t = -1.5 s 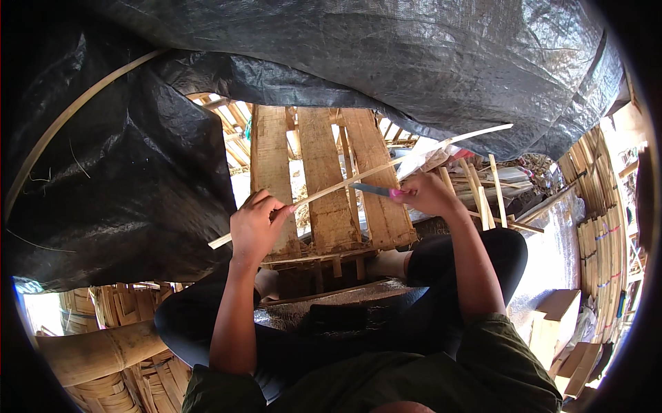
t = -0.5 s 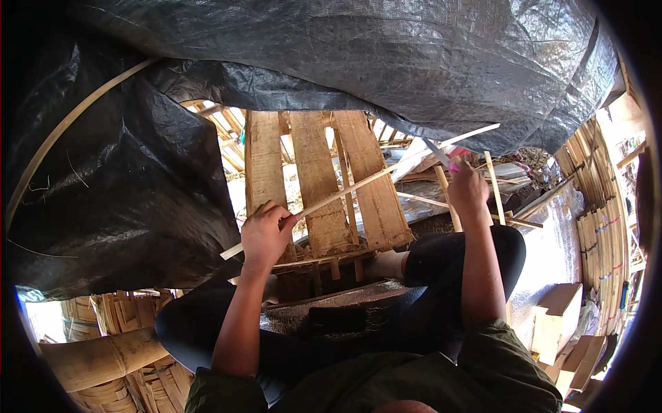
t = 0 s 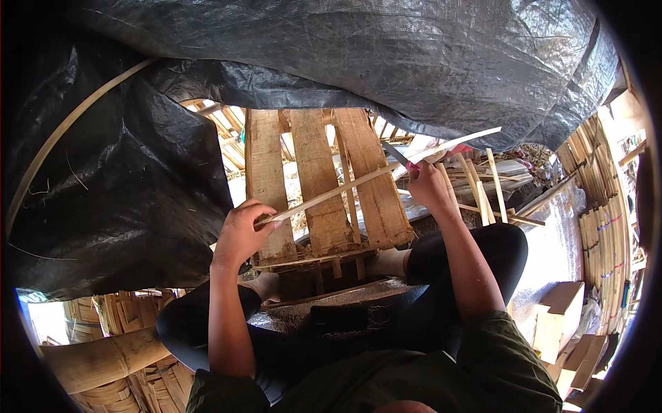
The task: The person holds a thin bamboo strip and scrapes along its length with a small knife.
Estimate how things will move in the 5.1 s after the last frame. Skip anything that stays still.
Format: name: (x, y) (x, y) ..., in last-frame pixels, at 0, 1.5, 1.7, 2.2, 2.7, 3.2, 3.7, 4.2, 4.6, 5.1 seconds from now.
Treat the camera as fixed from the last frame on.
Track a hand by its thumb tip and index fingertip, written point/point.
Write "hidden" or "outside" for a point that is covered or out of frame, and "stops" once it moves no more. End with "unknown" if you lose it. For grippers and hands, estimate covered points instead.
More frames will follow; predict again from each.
left hand: (278, 220)/(271, 212) (302, 218)/(297, 211) stops

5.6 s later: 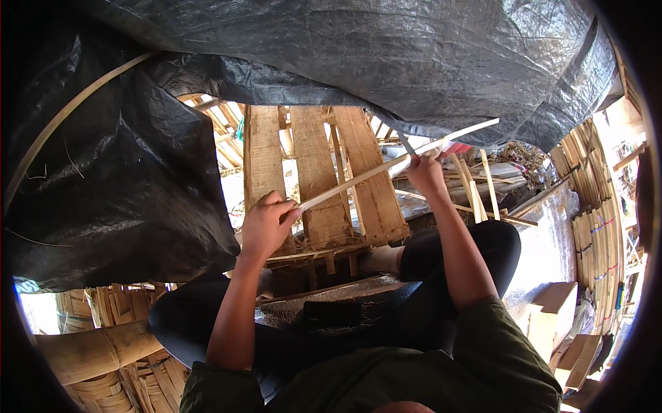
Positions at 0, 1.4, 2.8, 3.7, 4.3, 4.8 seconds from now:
small knife with pink handle: (412, 154) (390, 165) (391, 166) (416, 159) (416, 161) (401, 167)
right hand: (407, 158)/(409, 169) (401, 162)/(403, 172) (400, 163)/(404, 175) (409, 165)/(415, 177) (407, 167)/(412, 178) (401, 172)/(409, 181)

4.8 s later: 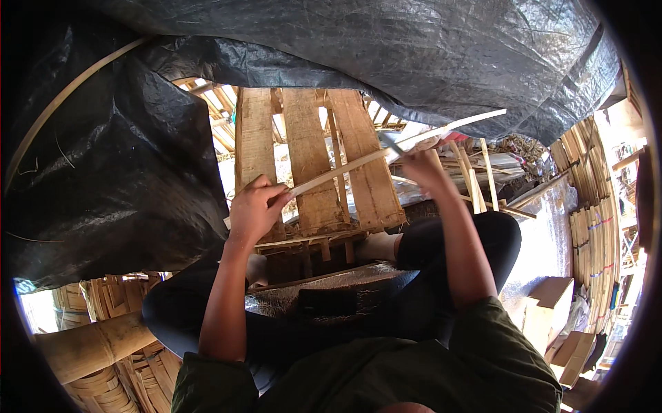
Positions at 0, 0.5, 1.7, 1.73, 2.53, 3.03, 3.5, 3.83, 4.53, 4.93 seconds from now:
small knife with pink handle: (400, 153) (407, 155) (402, 149) (392, 154) (383, 162) (391, 157) (380, 162) (386, 184) (388, 167) (401, 172)
right hand: (400, 158)/(408, 167) (408, 156)/(408, 172) (405, 153)/(404, 153) (403, 154)/(402, 154) (391, 164)/(391, 164) (389, 164)/(390, 163) (382, 165)/(385, 162) (393, 182)/(396, 179) (395, 166)/(401, 165) (403, 175)/(409, 174)

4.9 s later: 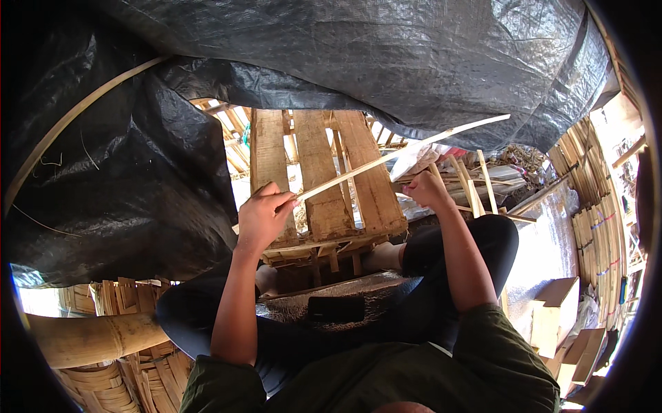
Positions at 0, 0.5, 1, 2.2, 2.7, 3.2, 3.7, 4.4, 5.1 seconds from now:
small knife with pink handle: (405, 185) (458, 168) (413, 151) (398, 158) (389, 164) (390, 165) (387, 167) (387, 165) (373, 176)
left hand: (297, 201)/(292, 197) (301, 204)/(297, 200) (305, 204)/(300, 201) (307, 204)/(300, 200) (311, 205)/(304, 200) (311, 205)/(305, 199) (310, 204)/(304, 198) stops
right hand: (407, 187)/(413, 186) (445, 183)/(449, 179) (414, 148)/(417, 160) (405, 154)/(411, 167) (394, 160)/(402, 173) (393, 160)/(401, 173) (387, 162)/(398, 176) (384, 166)/(398, 171) (378, 174)/(381, 190)

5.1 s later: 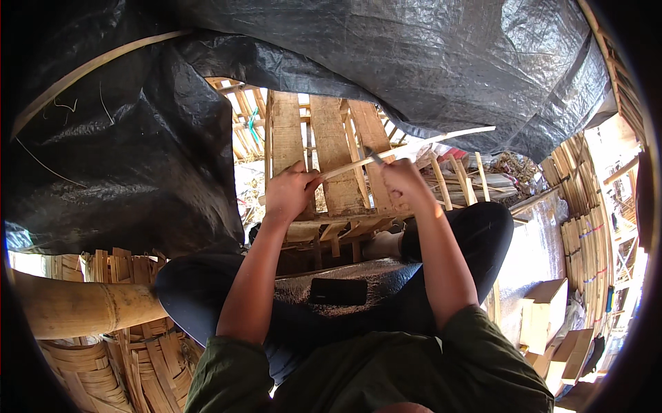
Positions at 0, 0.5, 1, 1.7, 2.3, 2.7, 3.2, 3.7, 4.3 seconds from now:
small knife with pink handle: (381, 163) (373, 166) (361, 168) (367, 163) (354, 169) (400, 149) (387, 157) (410, 156) (407, 156)
left hand: (322, 178)/(317, 175) (319, 181)/(314, 177) (319, 180)/(314, 177) (320, 180)/(316, 176) (317, 183)/(319, 177) (299, 184)/(285, 184) (314, 197)/(309, 196) (321, 186)/(318, 182) (327, 187)/(322, 181)
right hand: (386, 161)/(387, 177) (376, 161)/(376, 184) (362, 165)/(363, 179) (362, 161)/(361, 168) (355, 169)/(359, 182) (400, 159)/(405, 160) (390, 165)/(393, 163) (412, 156)/(414, 168) (405, 158)/(409, 171)

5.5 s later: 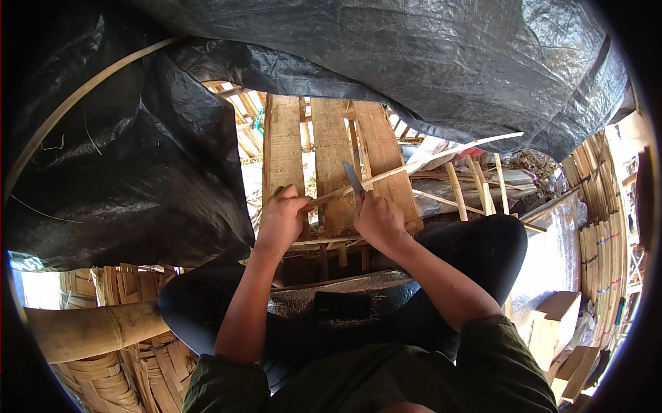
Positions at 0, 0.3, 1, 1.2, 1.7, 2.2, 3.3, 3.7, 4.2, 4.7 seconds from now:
thin bamboo strip: (381, 177) (379, 178) (377, 179) (379, 179) (378, 177) (379, 178) (374, 180) (377, 181) (372, 176) (342, 170)
small knife with pink handle: (360, 191) (358, 185) (353, 182) (353, 180) (353, 184) (353, 186) (354, 187) (352, 189) (330, 185) (379, 143)
left hand: (307, 206)/(309, 202) (309, 207)/(306, 205) (309, 204)/(313, 203) (309, 201)/(315, 201) (310, 200)/(312, 199) (302, 202)/(309, 201) (309, 206)/(314, 204) (304, 206)/(314, 202) (282, 201)/(284, 199) (239, 210)/(237, 210)
right hand: (362, 195)/(371, 202) (364, 196)/(371, 198) (353, 196)/(359, 199) (353, 199)/(355, 204) (354, 191)/(354, 196) (352, 180)/(349, 191) (355, 191)/(351, 200) (352, 187)/(354, 198) (333, 177)/(334, 192) (385, 165)/(387, 149)

